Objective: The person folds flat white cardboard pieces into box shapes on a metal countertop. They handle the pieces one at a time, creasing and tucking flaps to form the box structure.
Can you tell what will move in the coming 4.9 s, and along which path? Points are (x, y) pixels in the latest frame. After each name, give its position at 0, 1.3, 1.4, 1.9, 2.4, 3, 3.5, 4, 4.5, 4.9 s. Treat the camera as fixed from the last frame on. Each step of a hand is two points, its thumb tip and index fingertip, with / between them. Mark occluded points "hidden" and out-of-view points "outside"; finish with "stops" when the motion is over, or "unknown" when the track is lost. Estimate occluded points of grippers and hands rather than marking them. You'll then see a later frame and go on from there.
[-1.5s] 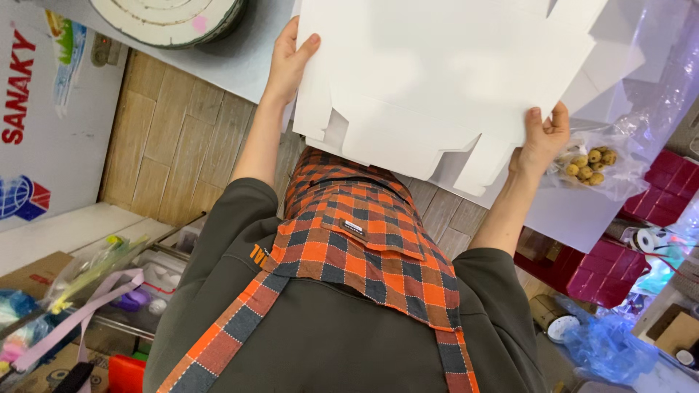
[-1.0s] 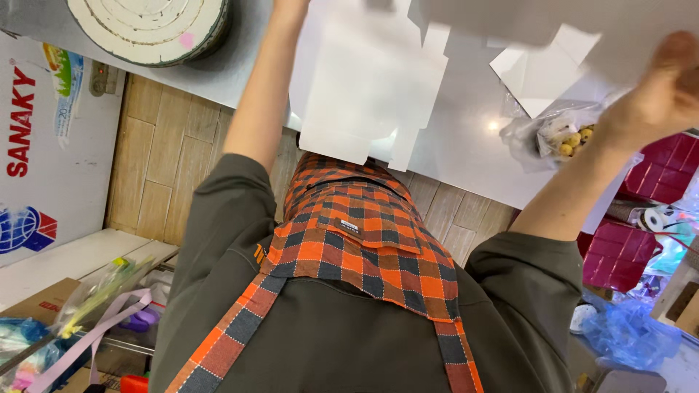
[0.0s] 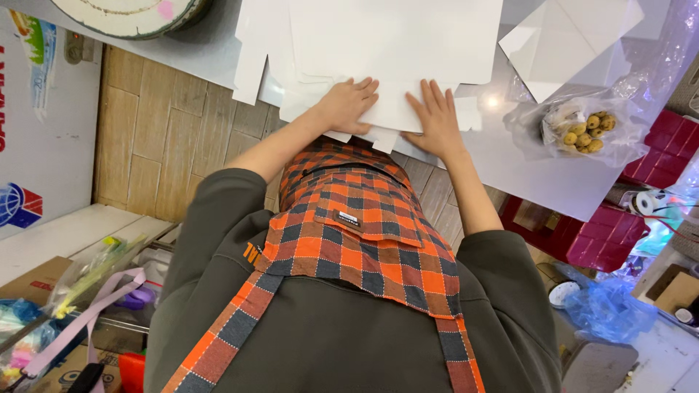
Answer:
white cardboard box blank: (393, 49) (305, 63) (309, 63) (307, 37) (319, 12) (305, 33) (309, 23) (307, 42) stops
stack of flat white cardboard blanks: (388, 66) (494, 111) stops
left hand: (363, 129)/(376, 91) (249, 119)/(257, 109) (251, 136)/(255, 125) (305, 124)/(320, 92) (312, 116)/(325, 83) (299, 132)/(310, 101) (301, 138)/(312, 104) (305, 144)/(313, 112) (305, 149)/(314, 114) (302, 150)/(312, 115)
right hand: (406, 136)/(407, 99) (305, 178)/(286, 138) (302, 170)/(290, 143) (338, 86)/(329, 80) (319, 129)/(318, 92) outside outside outside outside outside

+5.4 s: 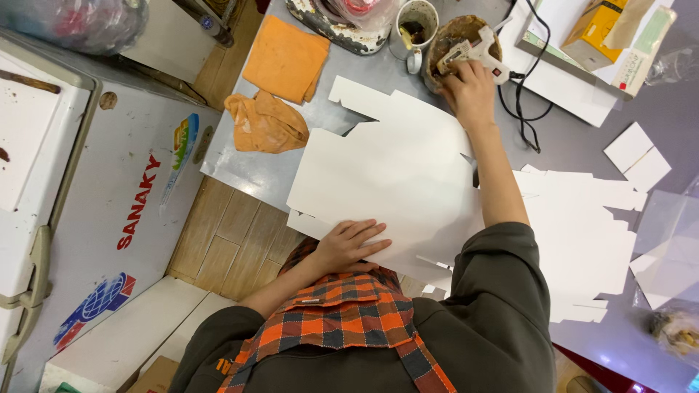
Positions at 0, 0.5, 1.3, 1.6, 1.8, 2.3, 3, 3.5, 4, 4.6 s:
brown crusted pot: (459, 52) (476, 30) (477, 24) (477, 24) (477, 24) (477, 24) (477, 24) (477, 24) hidden hidden
white hot glue gun: (481, 52) (492, 39) (491, 29) (491, 29) (491, 29) (491, 29) (491, 29) (491, 29) hidden hidden
white mug with stick: (414, 28) (414, 28) (414, 28) (414, 28) outside outside outside (427, 7) hidden hidden
left hand: (380, 270)/(390, 241) (380, 269)/(390, 241) (381, 270)/(392, 241) (382, 268)/(392, 239) (383, 266)/(392, 238) (383, 268)/(392, 239) (380, 271)/(389, 241) (368, 263)/(384, 234) (362, 239)/(392, 220) (365, 239)/(373, 222)
right hand: (442, 91)/(447, 82) (439, 52)/(449, 46) (428, 67)/(436, 61) (384, 53)/(396, 22) (386, 34)/(392, 14) (401, 37)/(405, 14) (411, 31)/(402, 8) (395, 149)/(396, 131) (381, 261)/(391, 246) (377, 245)/(388, 230)

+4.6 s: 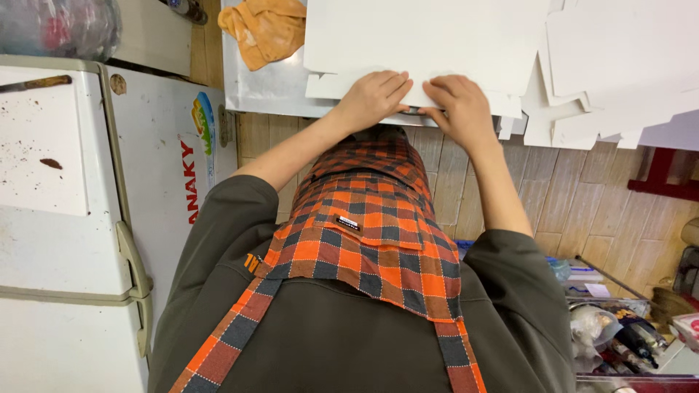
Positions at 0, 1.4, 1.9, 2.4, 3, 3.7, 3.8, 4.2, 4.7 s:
white cardboard box blank: (421, 33) (425, 33) (440, 12) (489, 18) (471, 25) (445, 14) (430, 13) (432, 2) outside
left hand: (404, 109)/(408, 81) (352, 14)/outside (315, 64)/(316, 50) (412, 65)/(410, 9) (362, 16)/outside (388, 79)/(413, 69) (377, 89)/(403, 78) (381, 56)/(400, 40) (408, 25)/outside
right hand: (421, 110)/(428, 85) (412, 63)/(433, 14) (453, 38)/(473, 44) outside outside (555, 37)/(589, 14) (564, 58)/(604, 35) (459, 97)/(462, 63) (408, 57)/outside

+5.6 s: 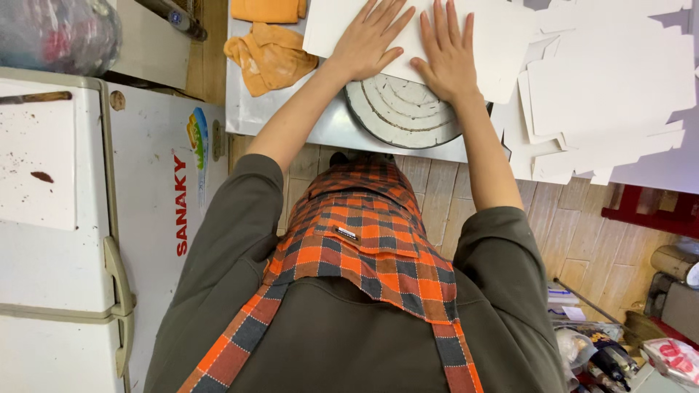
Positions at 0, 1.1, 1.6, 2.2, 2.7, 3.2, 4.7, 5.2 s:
white cardboard box blank: (415, 33) (410, 75) (420, 83) (411, 62) (406, 61) (415, 49) (416, 63) (413, 63)
left hand: (403, 50)/(413, 7) (327, 140)/(376, 100) (352, 108)/(357, 100) (383, 104)/(408, 61) (388, 122)/(392, 108) (404, 91)/(415, 49) (364, 99)/(370, 90) (378, 95)/(391, 38)
right hand: (409, 59)/(425, 12) (421, 191)/(399, 128) (447, 211)/(442, 140) (406, 125)/(431, 68) (412, 125)/(413, 111) (410, 96)/(424, 55) (447, 134)/(454, 114) (424, 120)/(447, 60)

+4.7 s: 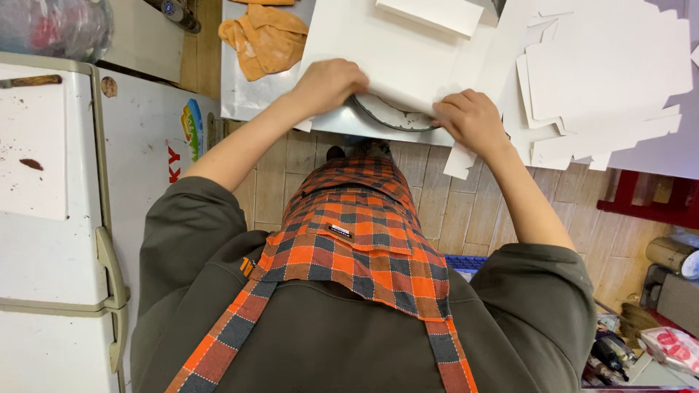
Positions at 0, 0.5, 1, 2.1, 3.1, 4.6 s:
white cardboard box blank: (404, 49) (401, 49) (402, 51) (396, 63) (404, 62) (410, 56)
left hand: (353, 86)/(359, 77) (367, 83)/(379, 24) (369, 85)/(383, 41) (366, 106)/(373, 94) (399, 79)/(402, 40) (358, 80)/(351, 68)
right hand: (436, 121)/(443, 101) (413, 108)/(435, 46) (408, 102)/(423, 49) (401, 123)/(402, 103) (402, 95)/(431, 50) (403, 121)/(402, 110)

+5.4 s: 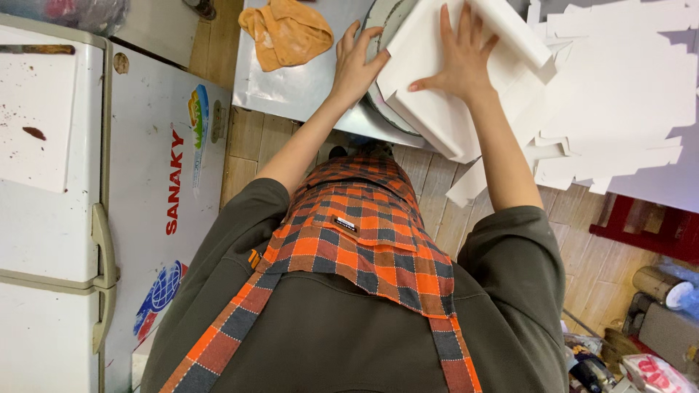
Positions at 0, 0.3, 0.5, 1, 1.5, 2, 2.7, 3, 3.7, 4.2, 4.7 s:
white cardboard box blank: (464, 76) (470, 71) (475, 71) (466, 79) (455, 76) (452, 90) (453, 96) (450, 93) (444, 86) (452, 82) (446, 91)
left hand: (387, 54)/(379, 32) (401, 73)/(389, 39) (408, 71)/(394, 45) (395, 90)/(388, 56) (396, 100)/(388, 62) (390, 91)/(389, 43) (408, 91)/(419, 89) (374, 112)/(386, 103) (383, 104)/(376, 101) (404, 100)/(394, 94) (412, 111)/(410, 102)
right hand: (413, 90)/(449, 6) (418, 58)/outside (422, 47)/(463, 2) (404, 154)/(410, 116) (443, 13)/outside (385, 170)/(399, 138) (408, 169)/(406, 151) (421, 159)/(422, 139) (410, 144)/(430, 117) (412, 142)/(435, 107) (416, 180)/(417, 167)

